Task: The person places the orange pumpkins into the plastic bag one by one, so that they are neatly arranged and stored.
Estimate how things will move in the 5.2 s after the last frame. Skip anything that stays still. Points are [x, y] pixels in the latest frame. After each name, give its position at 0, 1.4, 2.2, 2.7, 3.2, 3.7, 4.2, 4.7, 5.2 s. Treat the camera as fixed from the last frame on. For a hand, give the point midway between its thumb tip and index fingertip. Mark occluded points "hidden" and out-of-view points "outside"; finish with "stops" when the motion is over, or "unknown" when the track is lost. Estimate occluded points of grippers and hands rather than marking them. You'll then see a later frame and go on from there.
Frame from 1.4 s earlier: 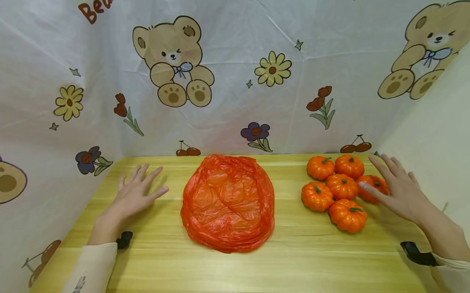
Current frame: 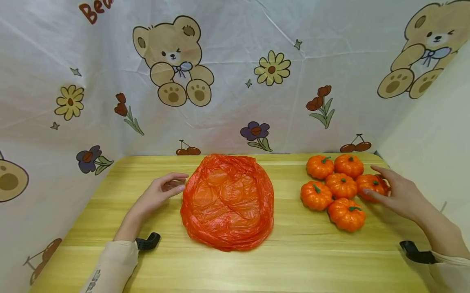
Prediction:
small orange pumpkin: [372, 188] [378, 175] [364, 168] [335, 158] [305, 153] [274, 148] [243, 146] [219, 160] [211, 171]
left hand: [188, 182] [196, 189] stops
right hand: [371, 180] [382, 176] [367, 167] [339, 158] [308, 152] [276, 148] [244, 146] [219, 161] [213, 171]

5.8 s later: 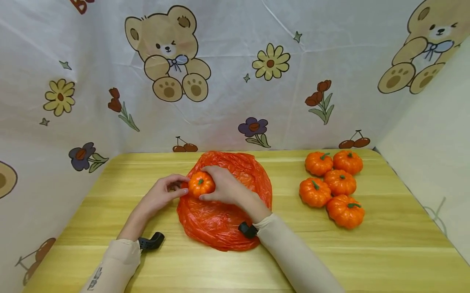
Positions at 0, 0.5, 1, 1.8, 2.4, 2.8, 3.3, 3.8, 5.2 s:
right hand: [203, 184] [201, 185] [218, 175] [249, 166] [280, 164] [307, 164] [340, 175] [367, 179] [346, 212]

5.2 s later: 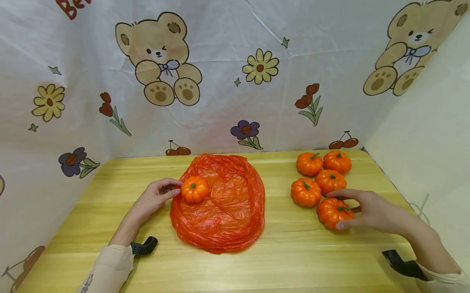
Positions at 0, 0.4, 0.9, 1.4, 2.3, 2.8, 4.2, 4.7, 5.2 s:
small orange pumpkin: [335, 214] [330, 217] [329, 217] [333, 194] [299, 176] [269, 175] [206, 182] [196, 204] [198, 212]
right hand: [335, 211] [332, 217] [331, 216] [336, 194] [303, 175] [272, 176] [208, 184] [197, 205] [196, 213]

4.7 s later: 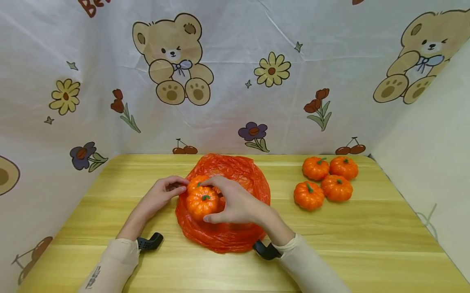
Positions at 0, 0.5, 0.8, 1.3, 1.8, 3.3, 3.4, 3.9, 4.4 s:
small orange pumpkin: [203, 203] [203, 212] stops
right hand: [204, 203] [203, 212] [203, 212] [217, 204] [250, 190] [314, 191] [312, 193] [306, 197] [305, 192]

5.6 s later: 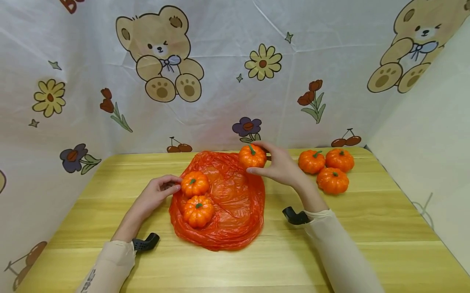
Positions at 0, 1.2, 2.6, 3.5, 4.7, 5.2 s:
small orange pumpkin: [252, 157] [223, 149] [215, 167] stops
right hand: [252, 157] [222, 149] [216, 163] [243, 153] [335, 154] [353, 159]

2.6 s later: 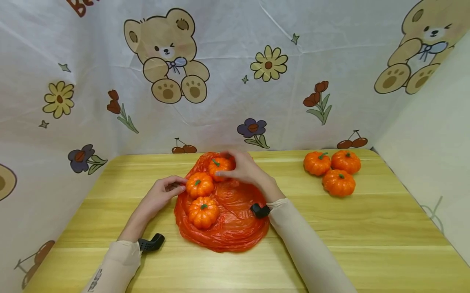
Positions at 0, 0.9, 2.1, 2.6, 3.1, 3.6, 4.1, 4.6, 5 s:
small orange pumpkin: [339, 182] [339, 182] [339, 182] [339, 182] [339, 182] [337, 185] [337, 186] [338, 182] [329, 180]
right hand: [221, 164] [248, 154] [341, 156] [360, 161] [353, 172] [344, 184] [342, 186] [343, 183] [333, 181]

